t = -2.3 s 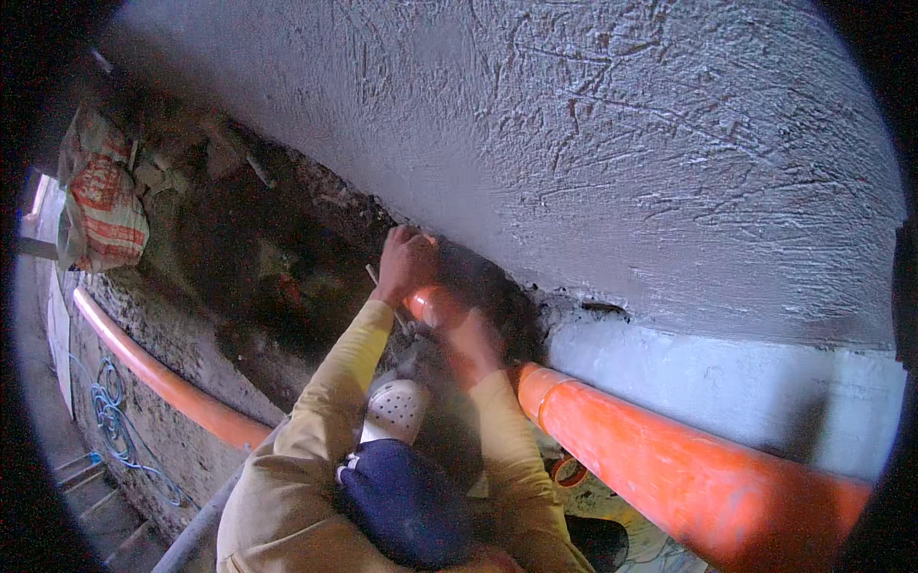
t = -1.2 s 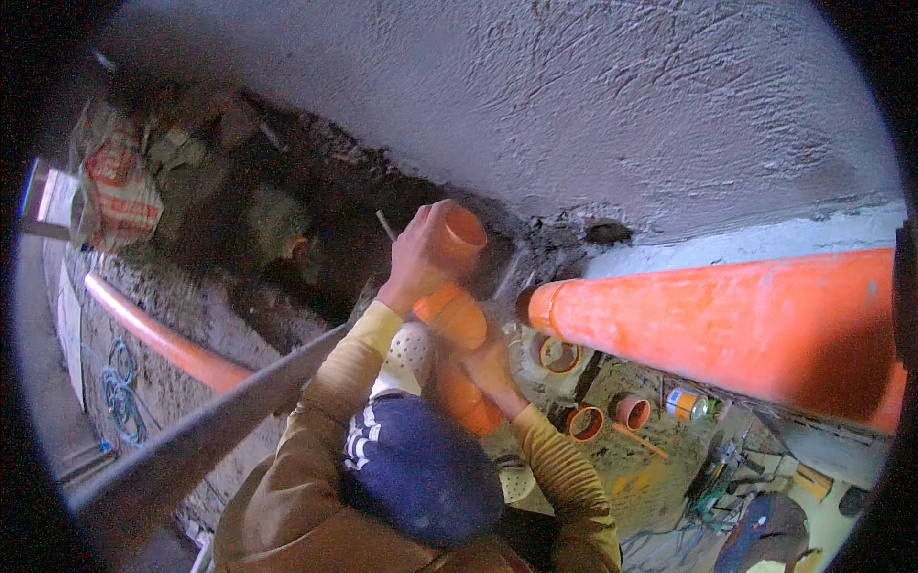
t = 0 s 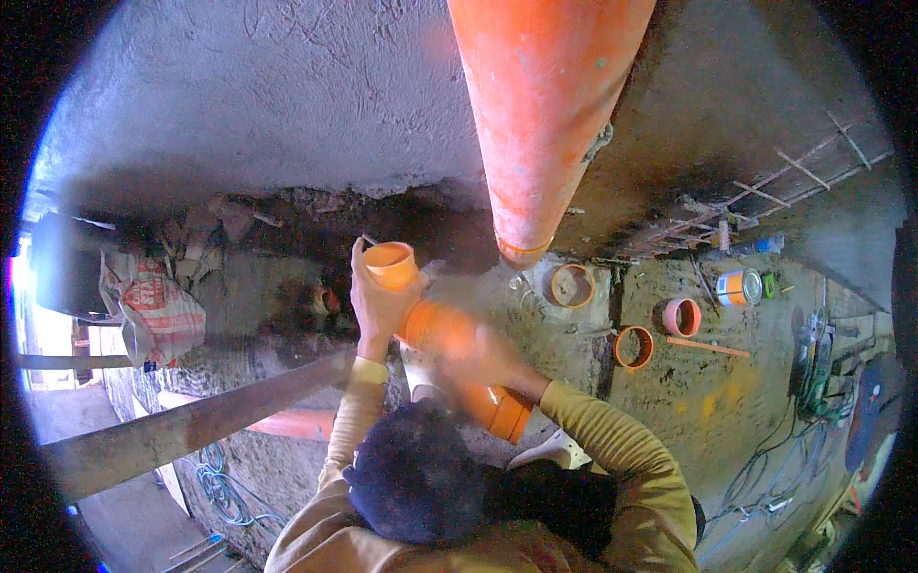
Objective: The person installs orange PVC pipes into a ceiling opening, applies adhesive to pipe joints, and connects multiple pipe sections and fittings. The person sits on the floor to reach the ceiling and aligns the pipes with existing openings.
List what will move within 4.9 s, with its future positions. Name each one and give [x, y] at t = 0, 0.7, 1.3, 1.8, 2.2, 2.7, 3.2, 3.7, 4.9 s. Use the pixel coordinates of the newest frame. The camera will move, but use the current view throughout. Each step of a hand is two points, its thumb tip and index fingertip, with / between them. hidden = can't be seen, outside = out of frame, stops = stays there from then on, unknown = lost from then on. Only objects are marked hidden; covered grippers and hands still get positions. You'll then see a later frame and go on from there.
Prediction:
small orange PVC elbow assembly: [397, 284] [400, 295] [376, 278] [398, 269] [419, 289] [405, 277] [473, 372] [534, 352] [526, 346]
large orange PVC elbow assembly: [478, 375] [474, 392] [464, 378] [472, 376] [444, 345] [584, 331] [650, 372] [696, 405] [677, 398]
left hand: [420, 276]/[367, 242] [418, 285]/[385, 259] [399, 266]/[349, 245] [418, 251]/[385, 237] [418, 260]/[394, 257] [384, 240]/[357, 242] [507, 367]/[514, 348] [548, 360]/[571, 325] [656, 392]/[660, 391]
right hand: [447, 358]/[463, 340] [441, 378]/[470, 339] [420, 362]/[424, 322] [429, 349]/[449, 321] [457, 362]/[465, 317] [572, 357]/[517, 278] [627, 370]/[617, 312] [718, 394]/[724, 390] [714, 366]/[708, 335]

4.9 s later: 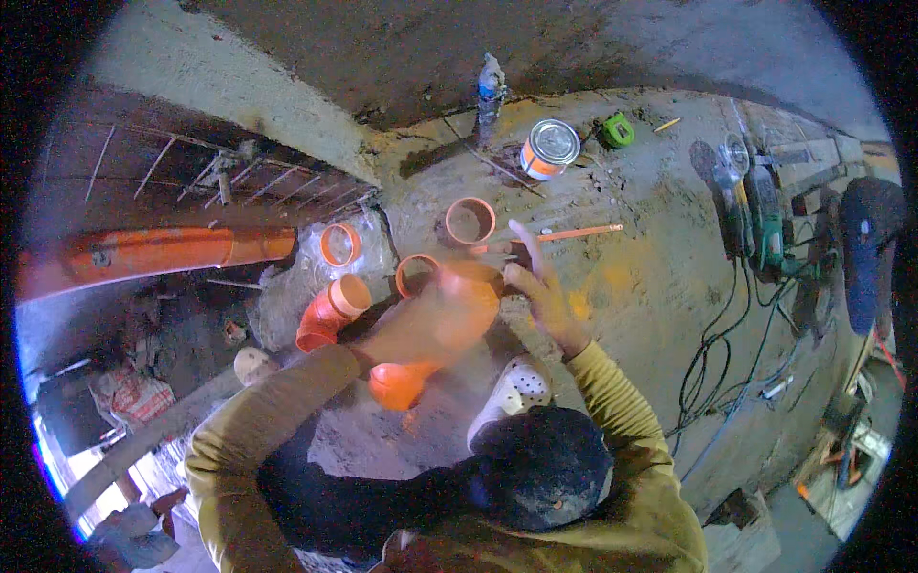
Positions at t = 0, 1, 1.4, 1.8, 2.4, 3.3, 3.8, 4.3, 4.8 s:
small orange PVC elbow assembly: [330, 314] [330, 314] [330, 314] [330, 314] [331, 314] [370, 315] [352, 301] [348, 292] [364, 280]
large orange PVC elbow assembly: [438, 332] [479, 377] [484, 381] [454, 334] stops
short orange PVC pipe ring: hidden [564, 390] [569, 370] [569, 270] [572, 279] [580, 281] stops
left hand: [462, 319]/[469, 316] [512, 394]/[525, 370] [496, 393]/[509, 366] [486, 352]/[482, 314] [339, 314]/[321, 275] [396, 317]/[372, 268] [348, 283]/[352, 270] [350, 283]/[335, 263] [359, 291]/[343, 264]
right hand: [506, 270]/[509, 227] [558, 373]/[556, 372] [580, 367]/[588, 349] [559, 281]/[568, 258] [558, 307]/[561, 291] [384, 304]/[381, 288] [437, 287]/[439, 269] [404, 331]/[409, 296] [423, 309]/[432, 302]

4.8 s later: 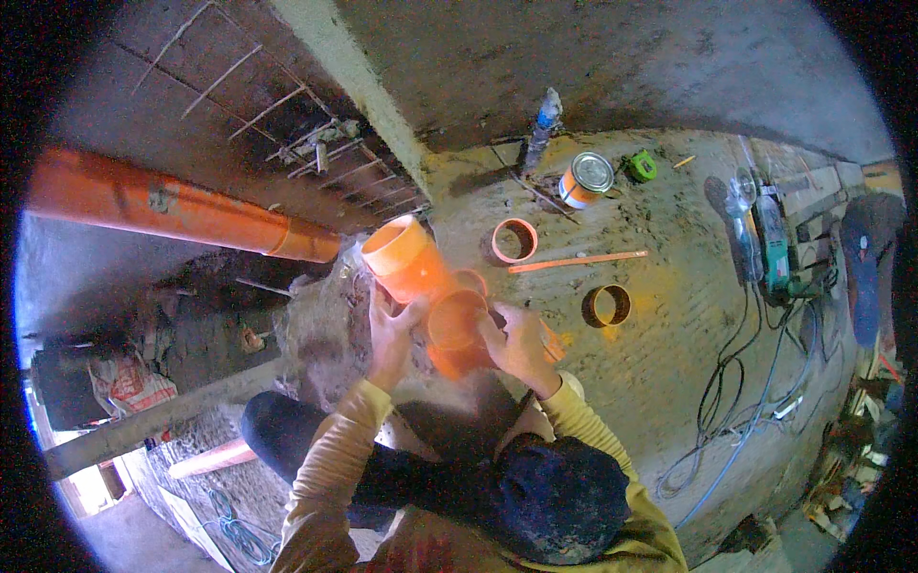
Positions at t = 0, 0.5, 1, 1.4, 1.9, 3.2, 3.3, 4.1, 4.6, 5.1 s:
small orange PVC elbow assembly: [425, 281] [374, 264] [366, 269] [387, 273] [371, 275] [396, 322] stops
large orange PVC elbow assembly: [480, 352] [480, 352] [484, 345] [484, 345] [516, 358] [484, 365] [490, 364] [494, 373] [492, 361] [491, 361]
short orange PVC pipe ring: [608, 305] [608, 305] [608, 305] [608, 305] [608, 305] [602, 306] [609, 308] [554, 329] [571, 292] [576, 294]
left hand: [419, 291]/[401, 266] [391, 288]/[332, 241] [362, 276]/[342, 255] [369, 280]/[385, 265] [360, 275]/[379, 266] [492, 355]/[482, 330] [502, 355]/[487, 327] [522, 354]/[519, 328] [503, 363]/[502, 334] [506, 363]/[502, 332]
right hand: [475, 315]/[481, 311] [432, 342]/[409, 315] [548, 341]/[554, 322] [547, 353]/[550, 344] [567, 310]/[593, 295] [572, 317]/[592, 289] [587, 318]/[606, 286] [535, 321]/[547, 313] [561, 270]/[579, 238] [580, 185]/[577, 149]

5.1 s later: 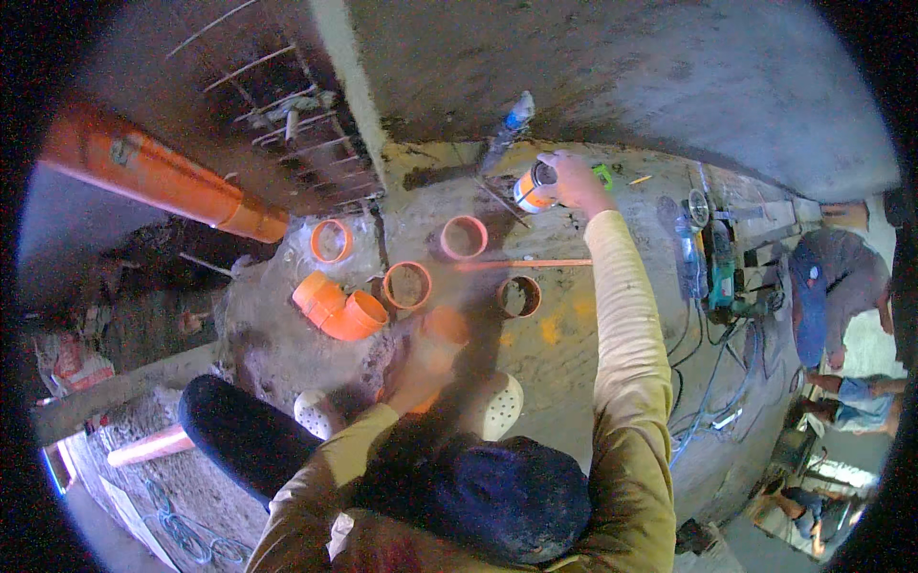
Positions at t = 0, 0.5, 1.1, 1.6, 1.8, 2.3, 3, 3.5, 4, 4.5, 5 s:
large orange PVC elbow assembly: [432, 358] [429, 353] [433, 355] [432, 354] [434, 354] [435, 354] [438, 359] [437, 355] [445, 356] [435, 356] [465, 328]
round metal can lid: [546, 175] [557, 181] [554, 186] [551, 188] [552, 188] [550, 190] [548, 190] [548, 191] [603, 184] [586, 239] [586, 239]
left hand: [449, 359]/[447, 328] [449, 359]/[443, 326] [455, 359]/[447, 323] [455, 362]/[445, 324] [453, 364]/[443, 325] [448, 363]/[447, 341] [455, 352]/[456, 325] [457, 366]/[447, 322] [461, 362]/[440, 315] [447, 344]/[441, 325] [434, 309]/[452, 285]
right hand: [541, 191]/[543, 156] [549, 188]/[544, 165] [543, 191]/[542, 167] [542, 195]/[540, 169] [542, 196]/[542, 170] [542, 193]/[539, 170] [544, 206]/[540, 171] [543, 200]/[537, 174] [601, 187]/[600, 170] [572, 285]/[579, 270] [500, 350]/[516, 312]

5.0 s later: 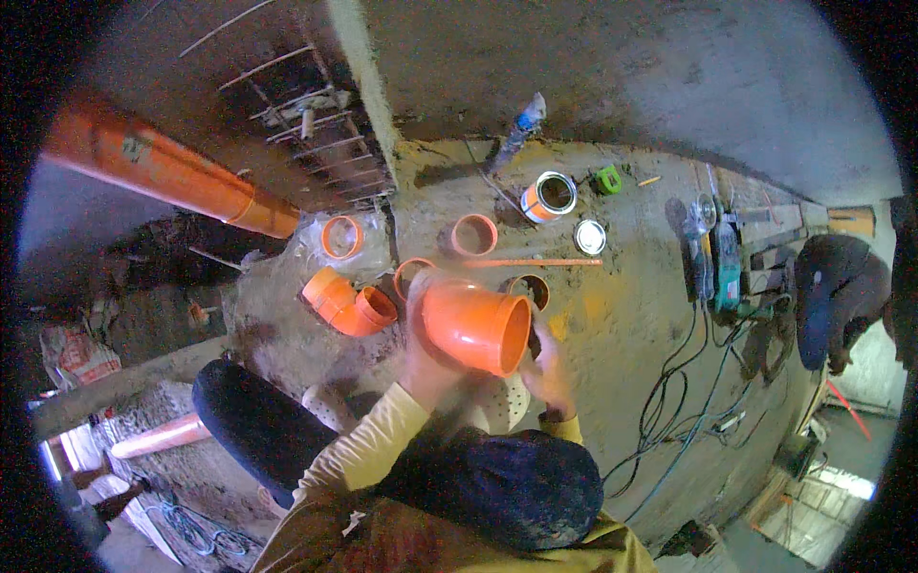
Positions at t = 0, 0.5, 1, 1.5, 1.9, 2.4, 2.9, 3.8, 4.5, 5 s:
small orange PVC elbow assembly: [346, 304] [346, 304] [346, 304] [354, 302] [358, 305] [364, 300] [354, 298] [361, 289] [299, 302] [340, 273]
large orange PVC elbow assembly: [470, 325] [484, 313] [478, 299] [544, 292] [523, 294] [505, 293] [463, 303] [481, 275] [430, 275] [417, 295]
left hand: [440, 307]/[458, 283] [424, 302]/[474, 290] [461, 323]/[474, 309] [381, 300]/[398, 297] [391, 310]/[372, 298] [411, 305]/[402, 284] [414, 312]/[397, 287] [399, 291]/[415, 270] [389, 286]/[366, 256] [375, 278]/[394, 260]
right hand: [505, 347]/[520, 310] [543, 315]/[548, 286] [523, 326]/[563, 295] [568, 318]/[614, 280] [538, 324]/[593, 271] [529, 321]/[581, 265] [487, 336]/[533, 264] [518, 293]/[564, 239] [449, 310]/[526, 242] [445, 328]/[492, 254]

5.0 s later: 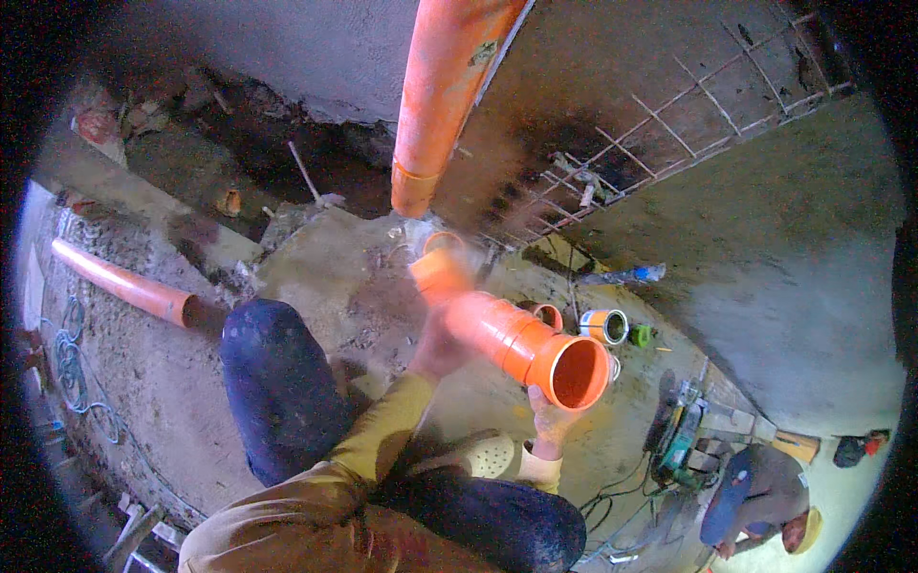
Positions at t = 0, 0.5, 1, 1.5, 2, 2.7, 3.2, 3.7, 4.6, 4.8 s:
small orange PVC elbow assembly: [442, 281] [419, 287] [446, 327] hidden hidden hidden [490, 376] stops
large orange PVC elbow assembly: [519, 345] [532, 345] [529, 367] [435, 300] [437, 300] [436, 291] [421, 276] [471, 304] [451, 299] [441, 298]
short orange PVC pipe ring: [547, 386] [547, 386] [547, 386] [552, 384] [520, 389] [518, 379] [544, 389] [559, 395] stops
left hand: [451, 300]/[475, 297] [428, 300]/[453, 297] [450, 367]/[447, 331] [437, 328]/[433, 316] [458, 316]/[454, 310] [458, 328]/[455, 318] [439, 312]/[433, 289] [478, 335]/[477, 301] [467, 323]/[450, 296] [457, 320]/[440, 298]
right hand: [529, 381]/[593, 349] [531, 372]/[588, 365] [526, 361]/[550, 342] [533, 384]/[567, 361] [495, 400]/[525, 361] [477, 386]/[512, 352] [507, 385]/[538, 368] [613, 332]/[617, 329] [588, 344]/[613, 333] [589, 328]/[637, 322]

